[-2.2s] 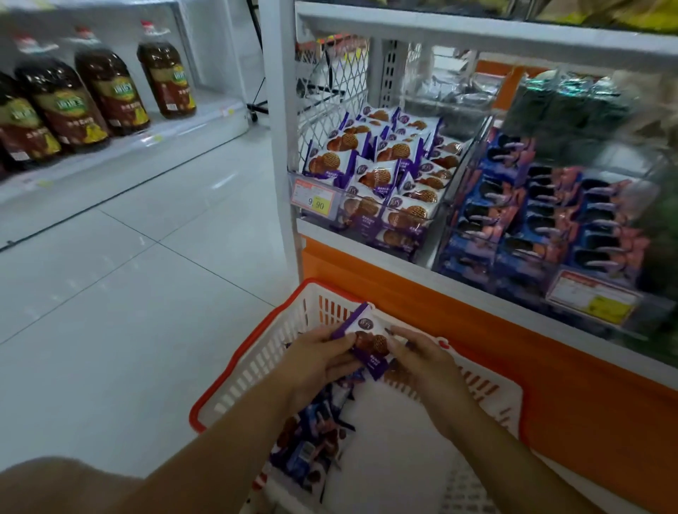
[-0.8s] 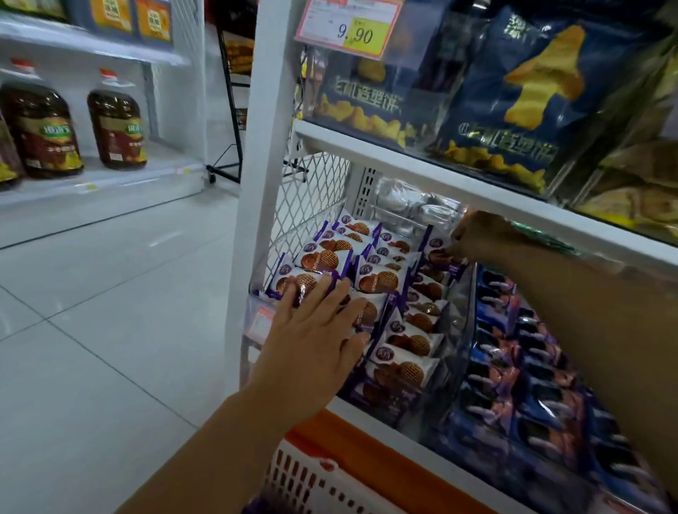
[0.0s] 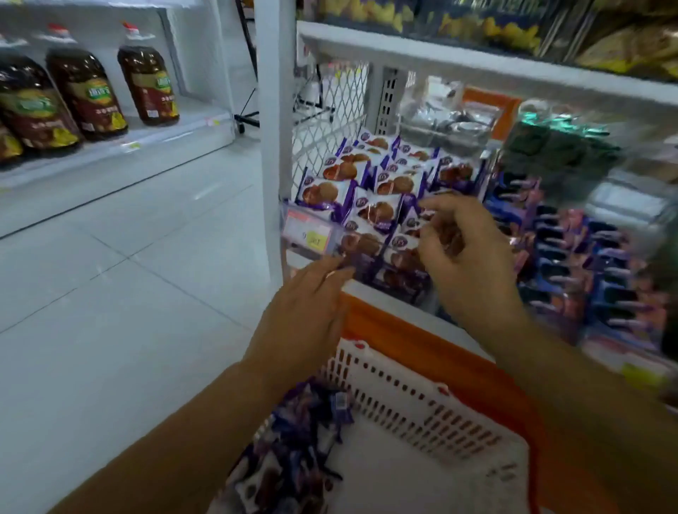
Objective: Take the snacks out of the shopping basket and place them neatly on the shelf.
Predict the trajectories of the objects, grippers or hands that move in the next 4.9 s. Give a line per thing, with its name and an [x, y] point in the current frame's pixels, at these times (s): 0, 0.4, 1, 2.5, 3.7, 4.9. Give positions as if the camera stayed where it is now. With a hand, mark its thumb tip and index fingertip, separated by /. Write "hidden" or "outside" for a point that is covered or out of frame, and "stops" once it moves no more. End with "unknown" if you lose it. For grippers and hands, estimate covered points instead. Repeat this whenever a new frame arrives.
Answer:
blue and pink cookie packet: [341, 407] [341, 407] [335, 413] [411, 413] [498, 222] [507, 225]
left hand: [348, 314]/[352, 279] [290, 451]/[298, 416] [292, 450]/[291, 440] [412, 434]/[415, 418] [470, 258]/[483, 201] [308, 412]/[318, 382]
right hand: [419, 240]/[411, 217] [347, 452]/[350, 428] [329, 419]/[333, 416] [425, 433]/[427, 411] [495, 228]/[504, 209] [351, 424]/[346, 406]

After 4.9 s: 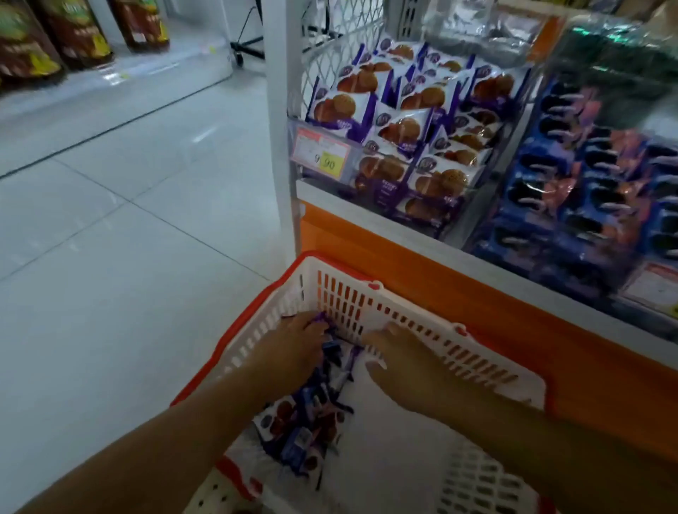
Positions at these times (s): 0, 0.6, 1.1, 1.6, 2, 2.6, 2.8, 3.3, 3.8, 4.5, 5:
purple and white cookie packet: hidden [304, 335] [373, 327] [442, 257] [495, 26] [487, 97] [483, 100] [490, 94] stops
purple and white cookie packet: hidden hidden hidden hidden hidden hidden hidden hidden [337, 425] [378, 394] [397, 353]
left hand: [324, 344]/[333, 316] [297, 354]/[291, 336] [371, 326]/[373, 314] [438, 263]/[432, 254] [430, 148]/[428, 92] [445, 133]/[451, 87] [444, 133]/[453, 88] [350, 303]/[364, 286] [303, 430]/[308, 394] [362, 393]/[352, 373] [399, 366]/[397, 347]
right hand: [367, 354]/[362, 338] [299, 338]/[313, 326] [388, 311]/[377, 307] [443, 259]/[428, 258] [502, 33]/[519, 19] [486, 97]/[494, 86] [477, 100]/[488, 85] [404, 282]/[394, 259] [343, 416]/[353, 394] [375, 387]/[378, 389] [427, 335]/[403, 328]

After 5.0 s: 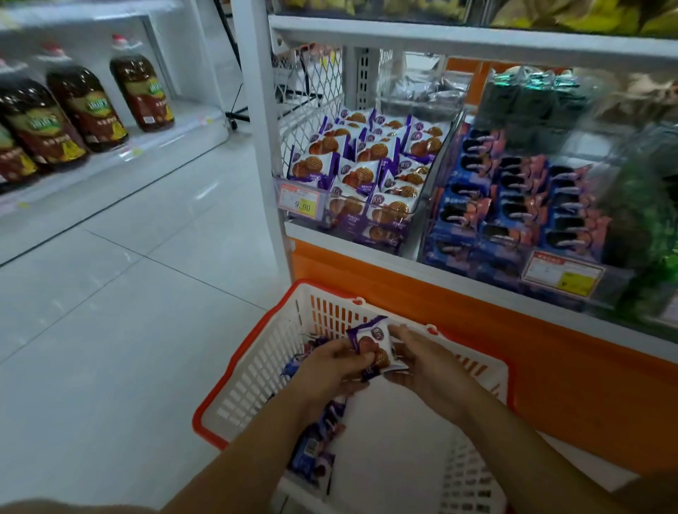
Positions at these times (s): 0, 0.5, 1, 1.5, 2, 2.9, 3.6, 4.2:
purple and white cookie packet: [374, 347] [399, 166] [420, 148] [413, 155] stops
blue and pink cookie packet: hidden hidden hidden hidden hidden [305, 365] [318, 365] [387, 321]
left hand: [375, 355]/[374, 342] [364, 193]/[369, 170] [395, 168]/[396, 151] [383, 170]/[388, 145] [315, 363]/[324, 344] [288, 376]/[289, 371] [315, 353]/[314, 355] [373, 308]/[368, 297]
right hand: [394, 327]/[377, 325] [406, 157]/[409, 134] [415, 147]/[421, 131] [412, 143]/[413, 128] [354, 347]/[348, 329] [320, 372]/[317, 365] [328, 358]/[316, 357] [392, 312]/[387, 312]

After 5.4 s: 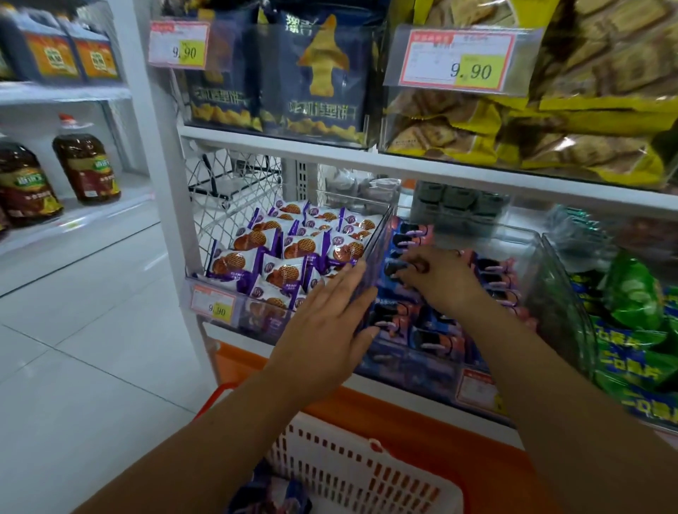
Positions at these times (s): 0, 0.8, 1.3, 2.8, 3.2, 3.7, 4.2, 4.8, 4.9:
blue and pink cookie packet: outside outside [290, 507] [411, 354] [474, 238] [453, 245] stops
left hand: [376, 325]/[374, 281] [267, 488]/[283, 443] outside/[249, 506] [389, 355]/[393, 334] [373, 284]/[373, 243] [372, 288]/[374, 251] [261, 485]/[272, 453] outside outside
right hand: [400, 269]/[401, 261] [305, 413]/[299, 397] outside/[281, 490] [408, 360]/[417, 349] [466, 239]/[477, 224] [454, 238]/[466, 220] [313, 469]/[300, 447] outside/[237, 494] outside/[240, 506]

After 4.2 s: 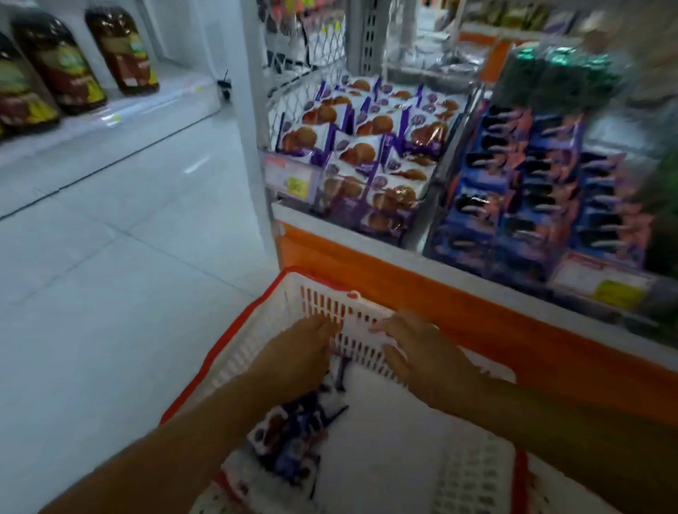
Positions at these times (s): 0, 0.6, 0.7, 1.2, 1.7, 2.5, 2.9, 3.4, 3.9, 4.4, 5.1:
blue and pink cookie packet: hidden [291, 388] [295, 390] [336, 351] [388, 339] [568, 136] [558, 134] [555, 142] stops
purple and white cookie packet: hidden hidden hidden hidden hidden hidden hidden [294, 381] [289, 381] [315, 372] [370, 367]
left hand: [329, 349]/[337, 327] [280, 417]/[282, 389] [282, 407]/[282, 389] [338, 359]/[339, 342] [392, 350]/[394, 328] [454, 184]/[463, 120] [443, 193]/[446, 134] [276, 403]/[284, 383] [279, 414]/[278, 395] [307, 360]/[310, 378] [353, 368]/[354, 349]
right hand: [382, 338]/[368, 321] [307, 397]/[296, 361] [307, 402]/[299, 369] [337, 365]/[355, 330] [407, 347]/[402, 331] [573, 134]/[572, 126] [574, 118]/[584, 105] [352, 404]/[345, 377] [298, 400]/[298, 372] [313, 388]/[317, 369] [376, 367]/[377, 344]

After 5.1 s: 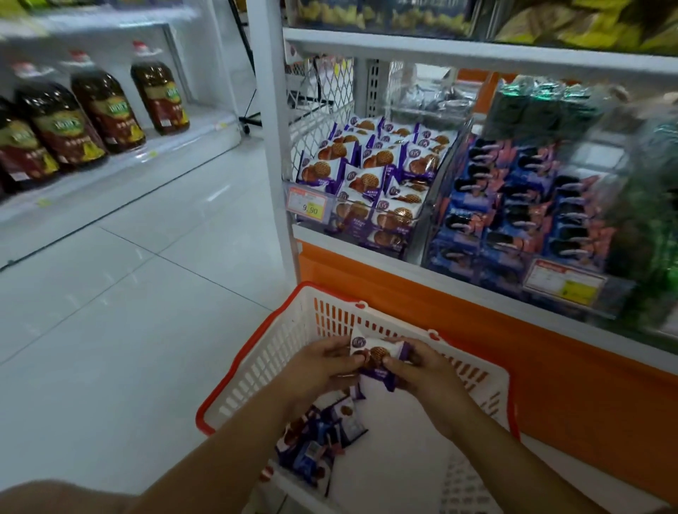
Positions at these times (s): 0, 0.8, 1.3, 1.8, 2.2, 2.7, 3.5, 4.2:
purple and white cookie packet: [378, 357] [411, 147] [413, 173] stops
purple and white cookie packet: [347, 422] [347, 422] [347, 422] [347, 422] [335, 421] [361, 398] [384, 358] [407, 159]
left hand: [364, 359]/[364, 343] [349, 199]/[352, 170] [345, 204]/[348, 180] [323, 405]/[329, 379] [303, 428]/[302, 416] [358, 417]/[364, 376] [373, 344]/[377, 339] [364, 189]/[373, 168]
right hand: [383, 358]/[384, 338] [414, 144]/[420, 129] [407, 138]/[414, 118] [371, 414]/[370, 390] [332, 439]/[337, 408] [366, 387]/[359, 382] [395, 352]/[395, 344] [408, 161]/[404, 138]

